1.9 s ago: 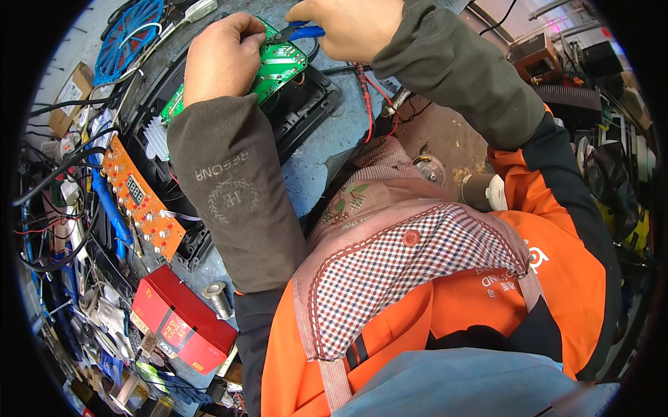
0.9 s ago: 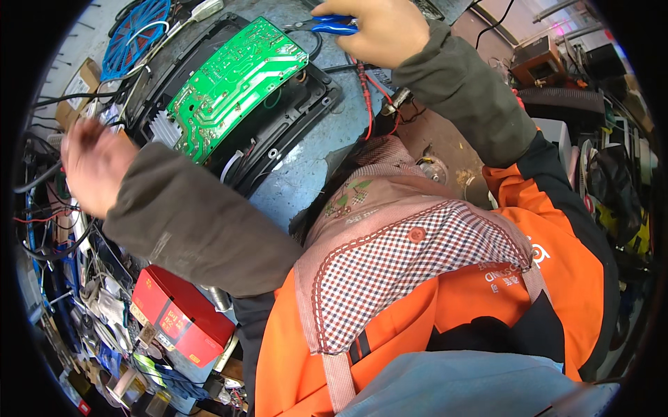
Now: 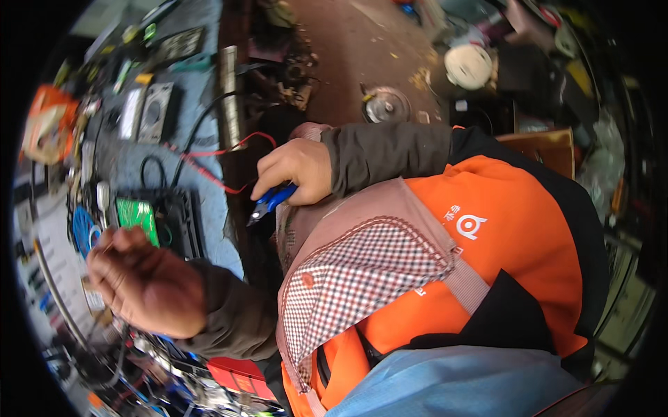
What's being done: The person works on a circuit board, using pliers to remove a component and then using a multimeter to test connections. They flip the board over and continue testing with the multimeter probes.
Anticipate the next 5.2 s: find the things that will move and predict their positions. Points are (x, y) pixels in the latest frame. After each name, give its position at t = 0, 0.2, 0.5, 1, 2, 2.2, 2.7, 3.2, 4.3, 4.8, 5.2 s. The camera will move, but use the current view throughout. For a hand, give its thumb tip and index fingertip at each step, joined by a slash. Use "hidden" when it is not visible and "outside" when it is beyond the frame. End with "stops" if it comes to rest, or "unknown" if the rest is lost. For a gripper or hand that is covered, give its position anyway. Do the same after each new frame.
blue-handled cutting pliers: (271, 200) (313, 148) (355, 135) (356, 129) (144, 162) (141, 171) (139, 175) (141, 177) (139, 173) (139, 174) (175, 139)
left hand: (99, 270)/(105, 250) (226, 121)/(232, 112) (305, 60)/(297, 53) (213, 55)/(204, 49) (128, 211)/(121, 199) (127, 210)/(122, 198) (132, 201)/(127, 193) (125, 202)/(123, 198) (127, 198)/(125, 195) (127, 199)/(125, 195) (87, 242)/(90, 239)
right hand: (286, 202)/(259, 200) (326, 152)/(305, 141) (361, 144)/(350, 129) (358, 138)/(346, 124) (141, 178)/(120, 181) (133, 188)/(119, 188) (129, 191)/(124, 189) (130, 191)/(125, 186) (134, 184)/(132, 171) (133, 183)/(133, 172) (171, 162)/(143, 160)

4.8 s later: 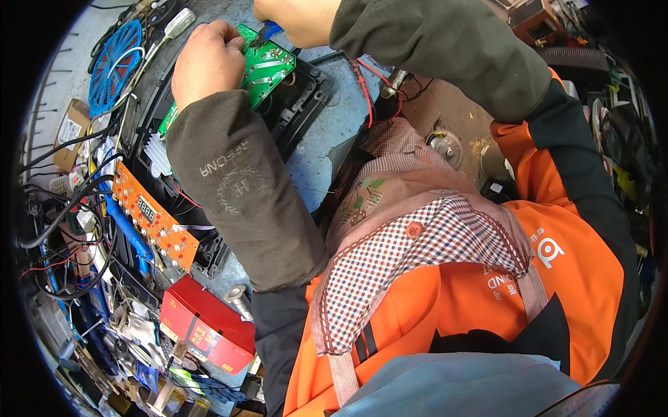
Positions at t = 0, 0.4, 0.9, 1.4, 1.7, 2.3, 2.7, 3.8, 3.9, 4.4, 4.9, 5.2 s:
blue-handled cutting pliers: (268, 31) (356, 36) (429, 153) (411, 45) (201, 11) stops
green circuit board: (257, 71) (257, 71) (257, 71) (257, 71) (257, 71) (257, 71) (213, 99) stops
red multimeter probe with lead: (356, 70) (356, 70) (356, 70) (356, 70) (356, 70) outside outside outside stops
left hand: (236, 40)/(232, 36) (167, 28)/(167, 32) (476, 47)/(470, 10) (421, 132)/(409, 128) (406, 132)/(404, 129) (381, 96)/(377, 65) (324, 95)/(287, 72) (333, 106)/(291, 86) (332, 106)/(291, 86) (331, 105)/(292, 86) (288, 91)/(281, 78) (284, 99)/(281, 81)
right hand: (297, 23)/(297, 17) (368, 47)/(349, 17) (433, 165)/(423, 143) (421, 70)/(418, 29) (320, 14)/(293, 14) outside outside (253, 35)/(258, 18) (255, 34)/(262, 17) (254, 36)/(260, 15) stops

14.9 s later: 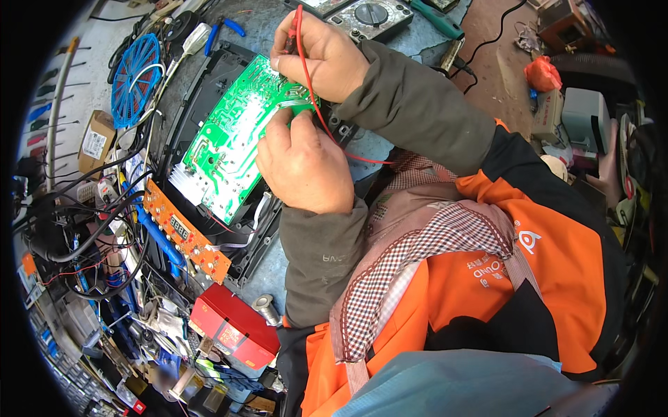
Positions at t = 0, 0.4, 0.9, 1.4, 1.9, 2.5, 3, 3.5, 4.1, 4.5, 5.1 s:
red multimeter probe with lead: (294, 28) (297, 28) (302, 29) (349, 44) (360, 57) stops
black plastic tool case: hidden hidden hidden hidden hidden hidden hidden hidden hidden (346, 183) (361, 165)
left hand: (308, 127)/(305, 114) (312, 125)/(309, 114) (309, 111)/(301, 109) (352, 113)/(347, 100) (395, 169)/(388, 157) (360, 193)/(357, 192) (353, 198)/(350, 200) (394, 237)/(393, 227) (367, 156)/(349, 139) (352, 204)/(324, 197) (346, 203)/(321, 194)
right hand: (269, 64)/(274, 50) (273, 62)/(278, 45) (273, 42)/(276, 31) (351, 55)/(335, 35) (442, 101)/(441, 103) (359, 136)/(354, 123) (381, 126)/(371, 118) (345, 138)/(339, 124) (347, 149)/(335, 124) (333, 171)/(318, 139) (368, 141)/(369, 108)

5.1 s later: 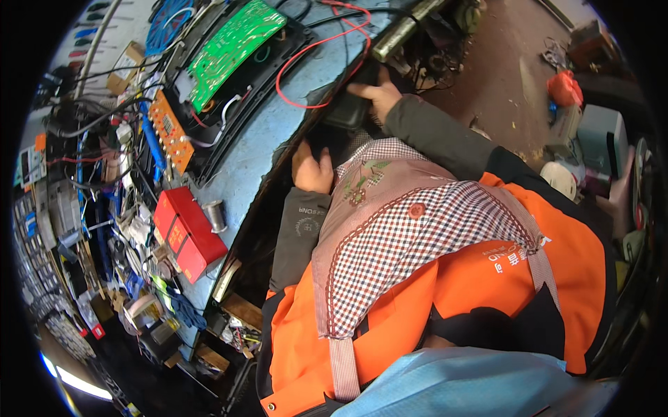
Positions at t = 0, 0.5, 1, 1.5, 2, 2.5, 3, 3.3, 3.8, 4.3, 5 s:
black plastic tool case: (344, 113) (410, 113) (415, 122) (414, 128) (413, 129) (413, 130) (413, 129) (414, 129) (416, 123) (422, 116) (410, 90)
slim grey metal tool: hidden hidden hidden hidden hidden hidden hidden (379, 130) (356, 121) (323, 170) (300, 176)
left hand: (325, 149)/(304, 136) (351, 117)/(352, 118) (376, 141)/(366, 97) (374, 141)/(371, 103) (373, 145)/(372, 108) (373, 145)/(371, 103) (376, 137)/(372, 125) (372, 132)/(370, 121) (328, 130)/(325, 121) (311, 171)/(305, 152) (273, 170)/(262, 155)
right hand: (351, 88)/(360, 65) (442, 103)/(444, 71) (478, 123)/(465, 122) (439, 105)/(436, 88) (448, 93)/(445, 82) (434, 112)/(427, 86) (423, 128)/(416, 108) (423, 122)/(417, 103) (435, 101)/(428, 93) (465, 101)/(469, 87) (444, 86)/(433, 74)

